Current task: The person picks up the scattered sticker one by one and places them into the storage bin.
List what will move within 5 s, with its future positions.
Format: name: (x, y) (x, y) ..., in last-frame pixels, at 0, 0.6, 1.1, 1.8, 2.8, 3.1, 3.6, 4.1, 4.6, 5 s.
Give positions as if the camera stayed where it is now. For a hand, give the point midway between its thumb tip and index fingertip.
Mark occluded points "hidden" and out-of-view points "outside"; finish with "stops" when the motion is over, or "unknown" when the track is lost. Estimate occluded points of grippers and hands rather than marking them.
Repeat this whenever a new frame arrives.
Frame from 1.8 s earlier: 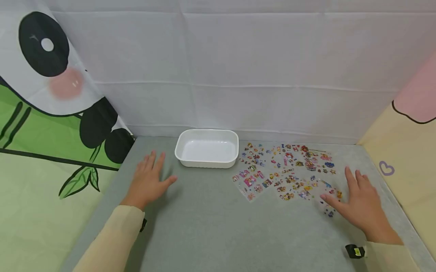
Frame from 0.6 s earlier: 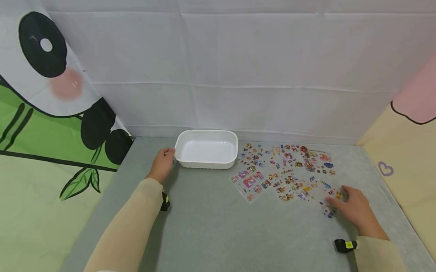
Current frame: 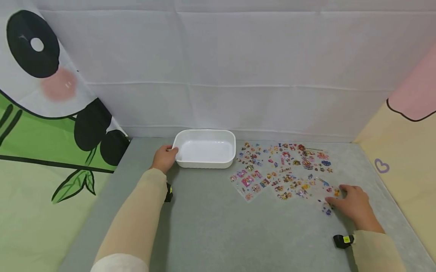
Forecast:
clear sticker sheet with small blue and yellow stickers: (323, 193) (323, 193) (323, 193) (324, 191) (317, 189) (315, 185) (305, 169) (281, 162) (258, 154) (238, 152)
right hand: (328, 191) (327, 193) (327, 193) (328, 193) (327, 185) (327, 182) (318, 171) (292, 164) (267, 160) (245, 157)

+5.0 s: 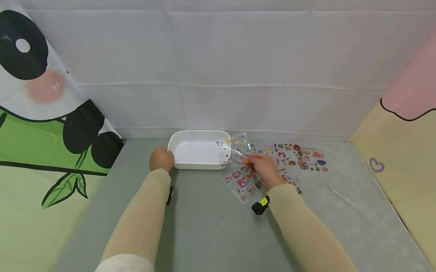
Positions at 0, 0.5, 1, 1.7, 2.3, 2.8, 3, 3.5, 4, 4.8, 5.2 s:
clear sticker sheet with small blue and yellow stickers: (234, 151) (218, 147) (206, 144) (208, 151) (194, 153) stops
right hand: (240, 156) (225, 149) (212, 145) (208, 150) (215, 153) (224, 158) (230, 160) (256, 167) (277, 168) stops

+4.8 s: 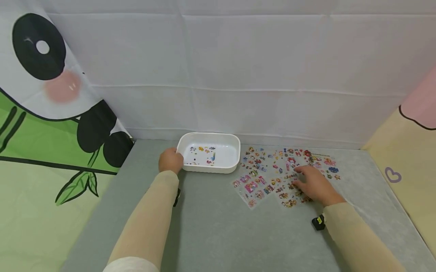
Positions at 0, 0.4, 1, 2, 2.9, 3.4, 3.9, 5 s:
clear sticker sheet with orange and brown stickers: (290, 191) (290, 191) (290, 191) (292, 192) (291, 192) (292, 193) (296, 190) (291, 170)
right hand: (286, 175) (287, 176) (287, 178) (285, 178) (288, 181) (291, 179) (296, 175) (298, 160)

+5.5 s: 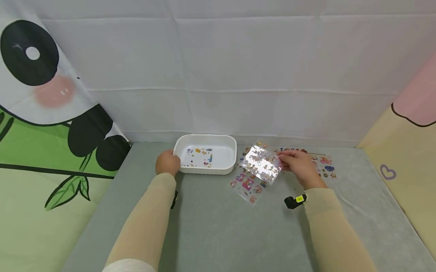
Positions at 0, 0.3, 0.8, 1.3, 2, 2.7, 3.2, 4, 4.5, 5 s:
clear sticker sheet with orange and brown stickers: (262, 163) (250, 157) (239, 152) (224, 151) (221, 151) (204, 157) stops
right hand: (273, 156) (261, 154) (247, 153) (231, 152) (224, 151) (225, 154) (226, 159) (241, 167) (255, 176) (258, 181)

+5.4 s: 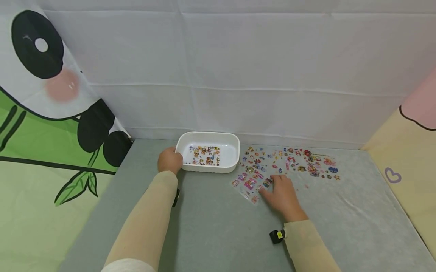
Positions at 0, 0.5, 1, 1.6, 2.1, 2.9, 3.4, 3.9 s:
clear sticker sheet with pink stickers: (251, 184) (251, 184) (252, 181) (253, 180) (256, 183) (254, 181) (256, 179) (253, 173)

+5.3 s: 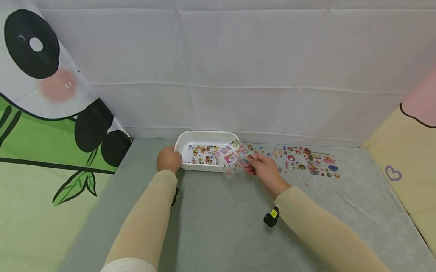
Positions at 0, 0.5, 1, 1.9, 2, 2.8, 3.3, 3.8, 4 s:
clear sticker sheet with pink stickers: (233, 158) (224, 150) (220, 149) (219, 146) (218, 146) (213, 153) (205, 154) stops
right hand: (241, 160) (231, 154) (228, 152) (224, 146) (224, 146) (219, 155) (220, 155) (223, 154) (227, 154)

